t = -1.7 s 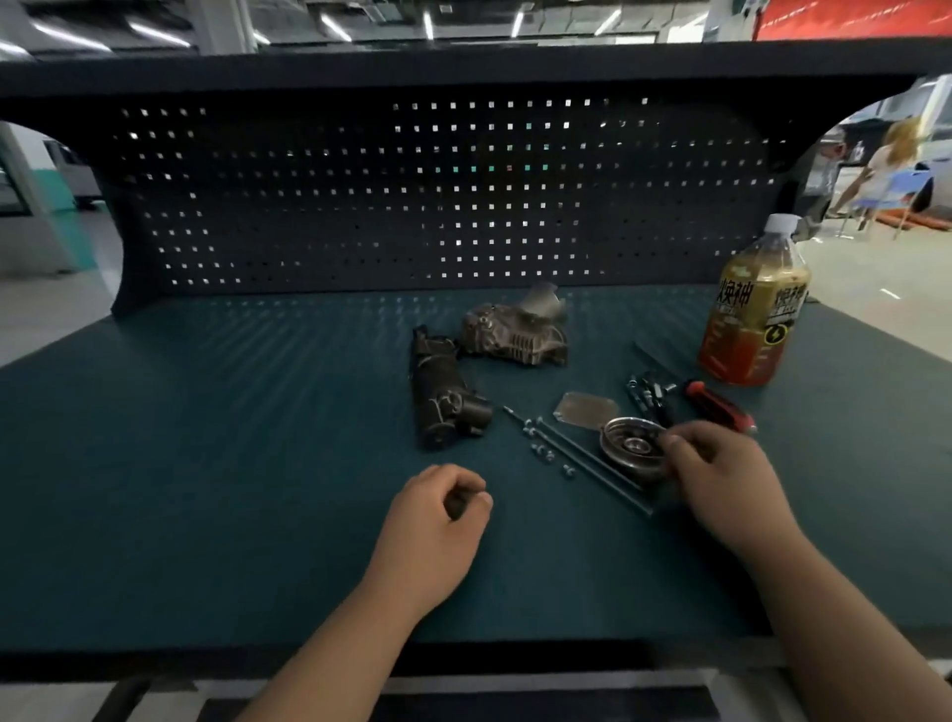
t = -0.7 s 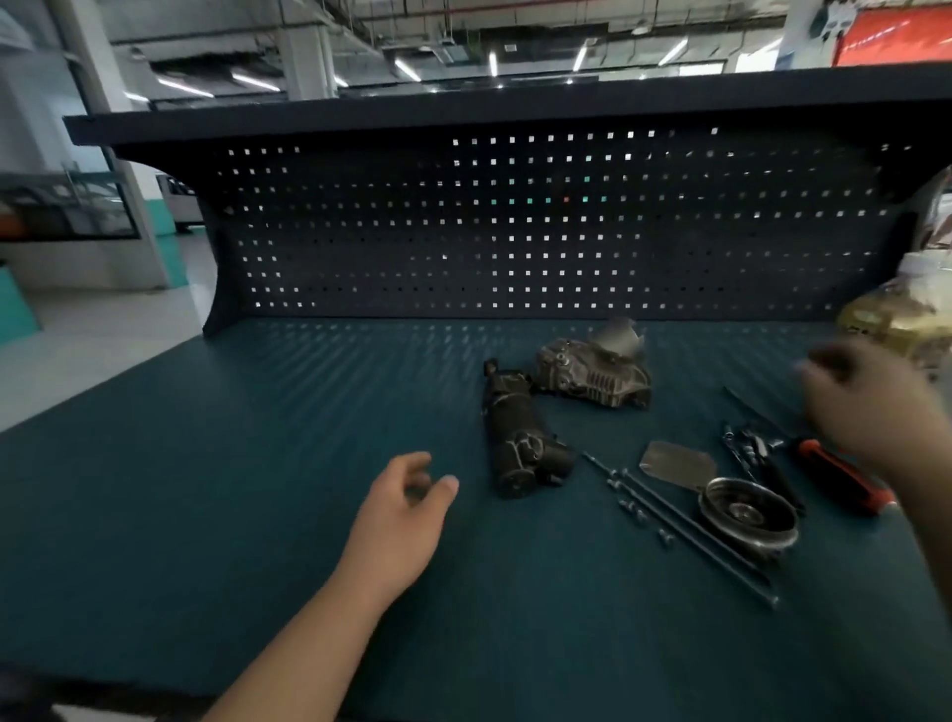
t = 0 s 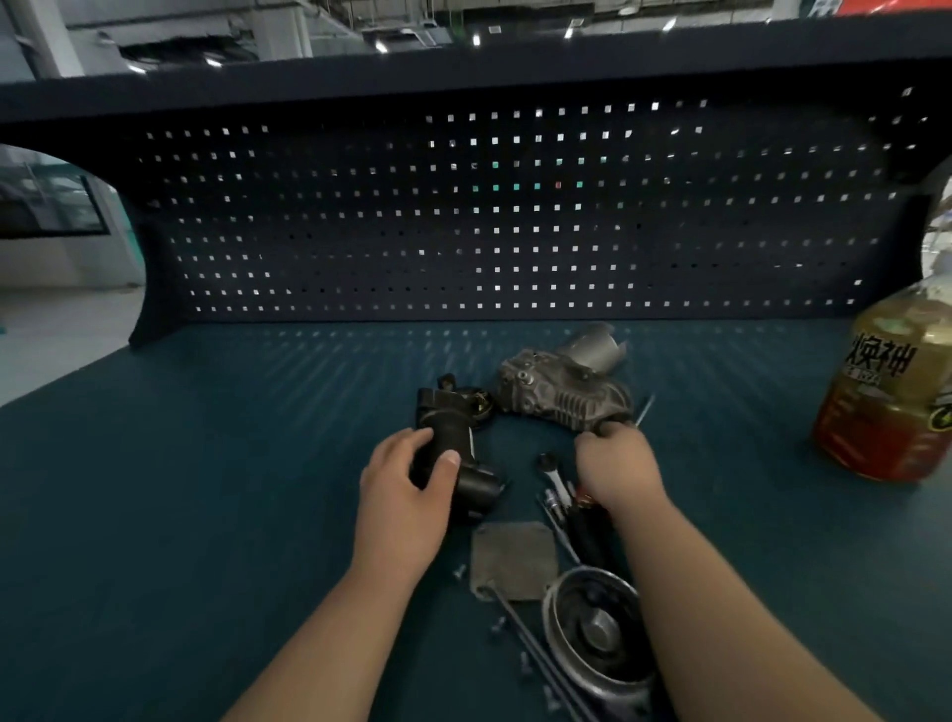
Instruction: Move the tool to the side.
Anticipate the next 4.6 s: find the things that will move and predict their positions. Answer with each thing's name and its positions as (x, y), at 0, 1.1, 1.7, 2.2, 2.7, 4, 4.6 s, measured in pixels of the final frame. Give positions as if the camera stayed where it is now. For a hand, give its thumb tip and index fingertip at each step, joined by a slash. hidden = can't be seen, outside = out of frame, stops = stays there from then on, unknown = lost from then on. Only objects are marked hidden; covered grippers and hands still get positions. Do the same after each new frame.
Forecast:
round metal end cap: (599, 633) (599, 633) (545, 623) (565, 579) (607, 562) (652, 473) (656, 468)
square metal cover plate: (513, 560) (513, 560) (513, 560) (491, 544) (493, 547) stops
long steel bolt: (544, 670) (544, 670) (544, 670) (544, 670) outside (548, 560) (516, 586)
long steel bolt: (538, 649) (538, 649) (538, 649) (538, 649) (543, 623) (565, 554) (554, 601)
left hand: (447, 451)/(430, 423) (463, 461)/(442, 431) (485, 527)/(462, 475) (550, 671)/(514, 528) (489, 576)/(471, 525) (473, 484)/(470, 513) (469, 475)/(430, 426)
right hand: (592, 442)/(590, 450) (704, 440)/(710, 425) (555, 513)/(570, 481) (624, 477)/(623, 459) (635, 527)/(616, 502) (687, 469)/(674, 458) (576, 515)/(569, 510)

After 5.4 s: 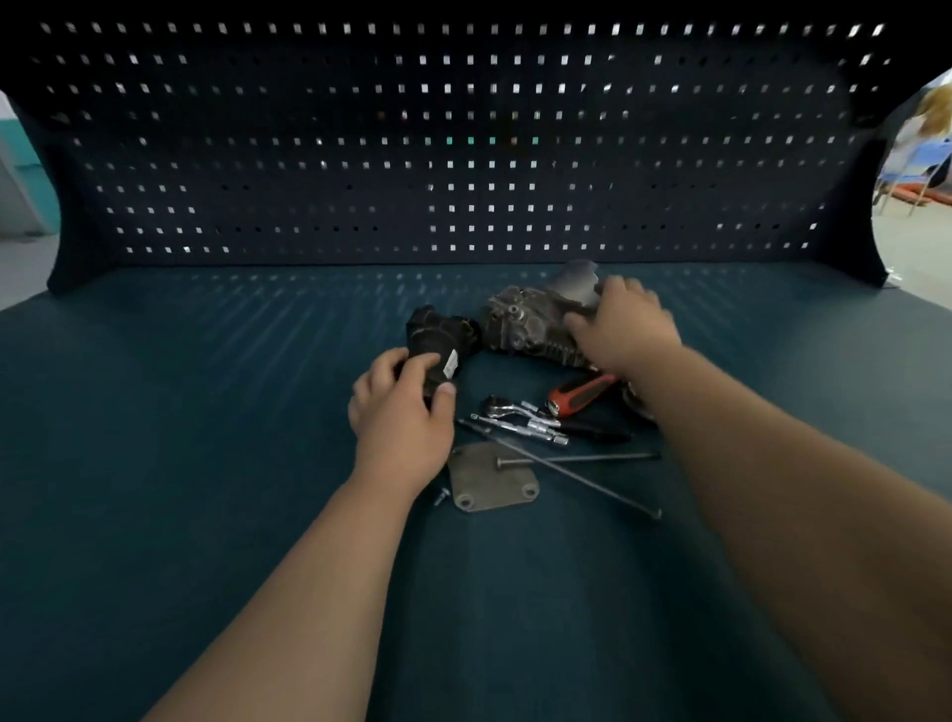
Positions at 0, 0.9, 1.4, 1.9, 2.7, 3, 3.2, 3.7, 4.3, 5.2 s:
black cylindrical part with white label: (433, 347) (422, 368) stops
grey motor with finned metal housing: (541, 319) (536, 343) (535, 343) (533, 342) (526, 344) (519, 346) (517, 344) (522, 353) stops
black-handled ratchet wrench: (553, 421) (579, 462) (580, 463) (568, 468) stops
long steel bolt: (577, 459) (577, 459) (577, 459) (577, 459) (577, 459) (577, 459) (577, 459) (577, 459) (577, 459) (529, 527)
left hand: (442, 376)/(431, 349) (569, 454)/(541, 399) (559, 435)/(537, 400) (550, 423)/(511, 378) (540, 436)/(495, 377) (537, 445)/(481, 380) (529, 438)/(482, 378) (488, 432)/(463, 392) (472, 417)/(447, 397) (506, 418)/(491, 394)
right hand: (566, 312)/(603, 286) (538, 391)/(570, 332) (535, 388)/(567, 329) (534, 393)/(571, 326) (527, 381)/(565, 327) (521, 379)/(559, 332) (517, 378)/(556, 331) (544, 419)/(541, 428) (559, 434)/(553, 432) (569, 418)/(573, 425)

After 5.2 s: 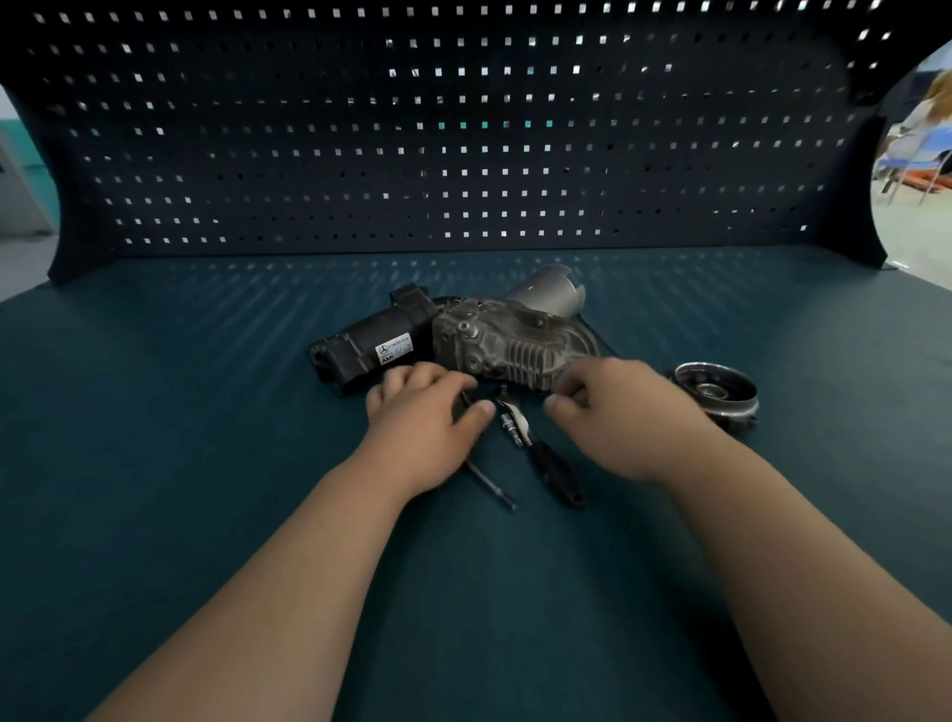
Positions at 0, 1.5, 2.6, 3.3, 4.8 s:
grey motor with finned metal housing: (512, 336) (564, 348) (557, 379) (491, 350) (576, 412)
black-handled ratchet wrench: (544, 459) (480, 433) hidden (444, 467) hidden
long steel bolt: (489, 484) (375, 471) stops
left hand: (488, 395)/(476, 374) (453, 396)/(449, 364) (559, 432)/(535, 337) (433, 340)/(439, 357) (462, 362)/(471, 351)
right hand: (547, 393)/(553, 401) (596, 353)/(613, 319) (610, 306)/(589, 343) (559, 429)/(588, 431) (766, 388)/(784, 416)

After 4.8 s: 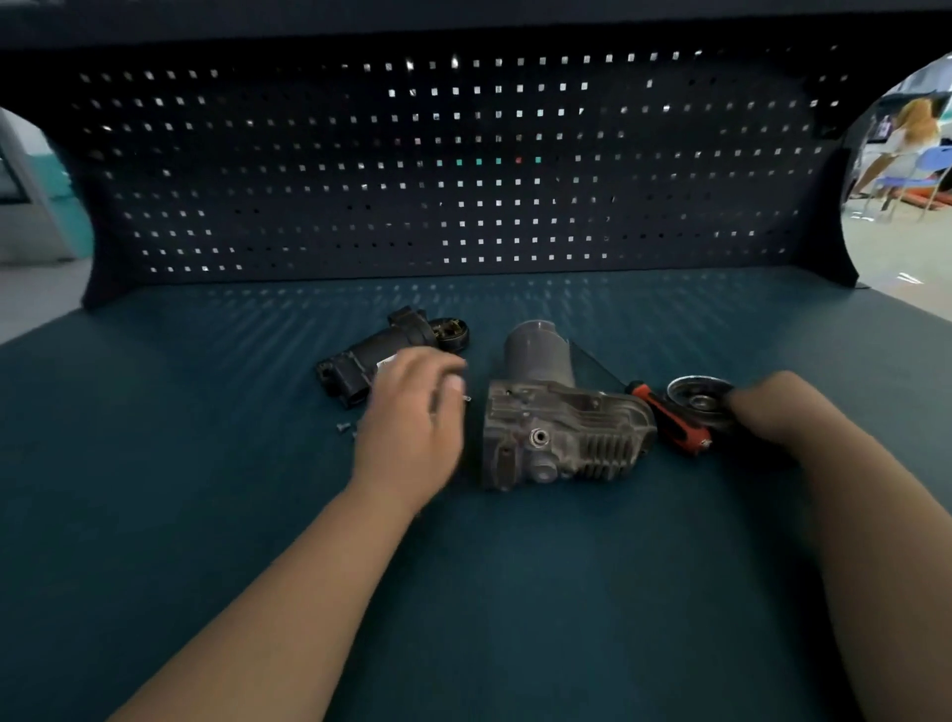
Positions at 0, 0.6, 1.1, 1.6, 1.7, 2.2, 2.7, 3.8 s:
round metal end cap: (701, 399) (742, 373) (702, 365) (724, 369) (724, 369) (724, 369) hidden (748, 381)
black-handled ratchet wrench: hidden (444, 413) (439, 404) (359, 391) (354, 391) (408, 426) (718, 436) (668, 385)
chrome socket extension bar: hidden hidden hidden (375, 351) (363, 354) hidden hidden (691, 392)
left hand: (449, 376)/(458, 367) (467, 418)/(438, 398) (437, 423)/(423, 427) (364, 336)/(370, 338) (354, 341)/(358, 338) (410, 315)/(434, 345) (717, 357)/(745, 375) (711, 464)/(725, 425)
right hand: (732, 399)/(749, 424) (762, 390)/(755, 407) (710, 359)/(691, 372) (437, 372)/(434, 363) (432, 394)/(431, 390) (409, 352)/(430, 392) (712, 310)/(690, 340) (729, 387)/(736, 384)

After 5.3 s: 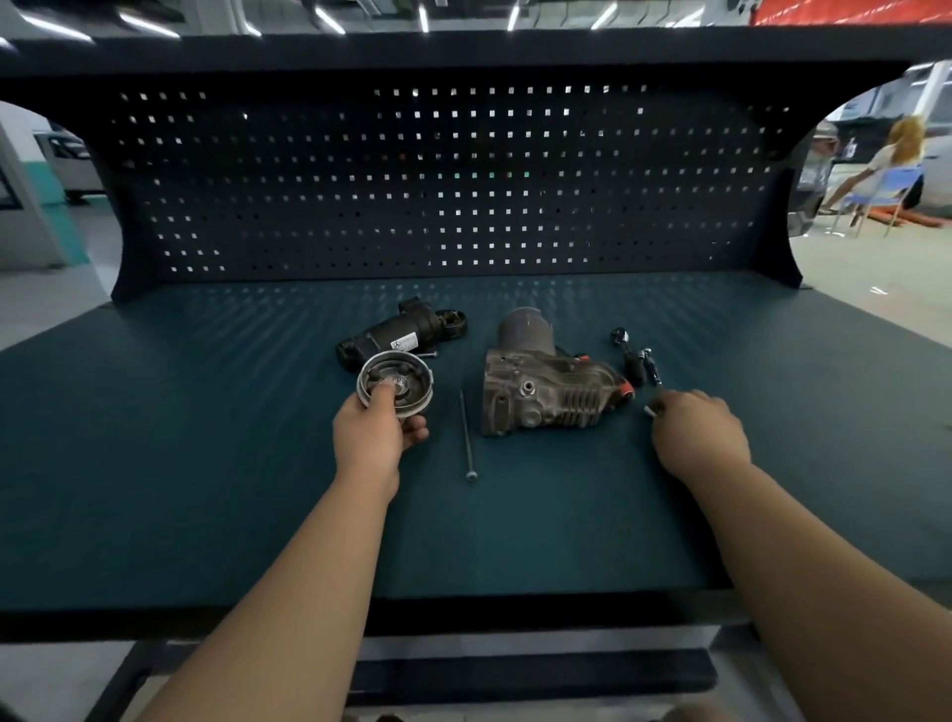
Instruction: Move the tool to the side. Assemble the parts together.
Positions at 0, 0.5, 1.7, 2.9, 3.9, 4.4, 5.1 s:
grey motor with finned metal housing: (541, 380) (541, 380) (507, 386) (488, 370) (476, 335) (463, 318) (485, 330)
round metal end cap: (396, 384) (395, 385) (407, 357) (419, 331) (394, 367) (400, 369) (404, 371)
small socket bit: (650, 411) (674, 403) (666, 364) stops
left hand: (389, 383)/(398, 386) (385, 380)/(393, 387) (386, 335)/(397, 341) (417, 337)/(406, 333) (386, 346)/(376, 343) (392, 355)/(386, 351) (396, 358)/(390, 355)
right hand: (668, 418)/(657, 409) (679, 389)/(700, 404) (487, 328)/(518, 329) (497, 281)/(484, 297) (461, 292)/(521, 229) (429, 338)/(504, 239) (465, 302)/(533, 239)

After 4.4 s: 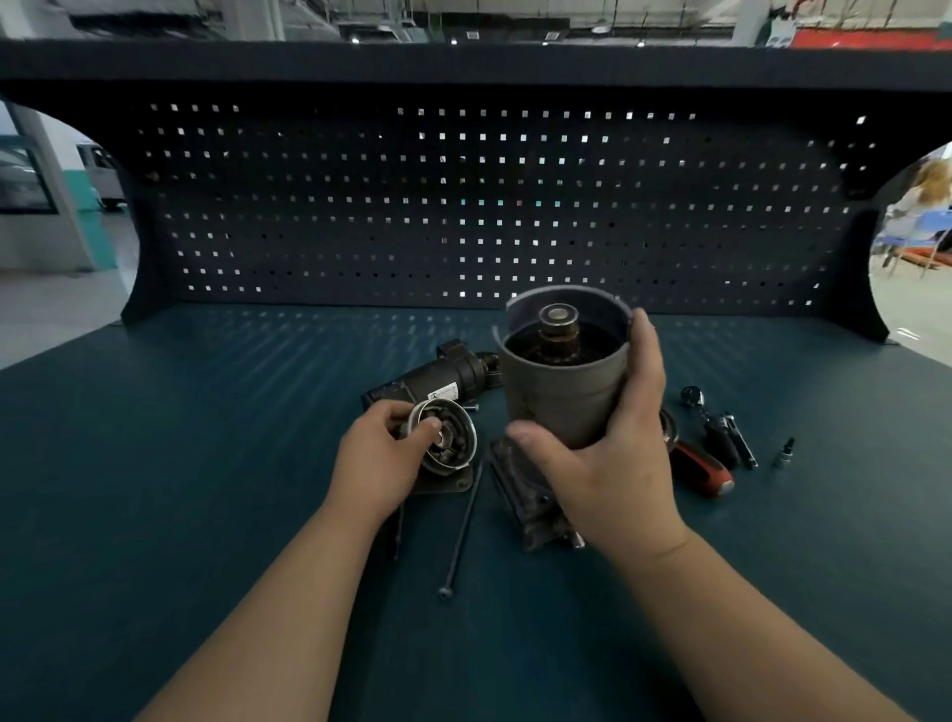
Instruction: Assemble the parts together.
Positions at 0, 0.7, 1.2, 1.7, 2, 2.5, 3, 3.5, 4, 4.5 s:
round metal end cap: (442, 436) (446, 439) (456, 447) (438, 449) (422, 447) (388, 433) (370, 437) (372, 452) (388, 443) (372, 443)
left hand: (433, 418)/(425, 412) (438, 422)/(430, 417) (437, 430)/(433, 426) (408, 423)/(419, 414) (390, 420)/(397, 410) (349, 420)/(362, 412) (324, 427)/(335, 411) (343, 427)/(341, 428) (414, 439)/(386, 410) (397, 439)/(389, 419)
right hand: (506, 431)/(618, 302) (540, 371)/(630, 292) (536, 397)/(625, 311) (532, 392)/(567, 306) (542, 397)/(567, 323) (560, 408)/(574, 344) (548, 394)/(573, 342) (562, 395)/(566, 348) (566, 396)/(568, 354) (568, 396)/(570, 359)

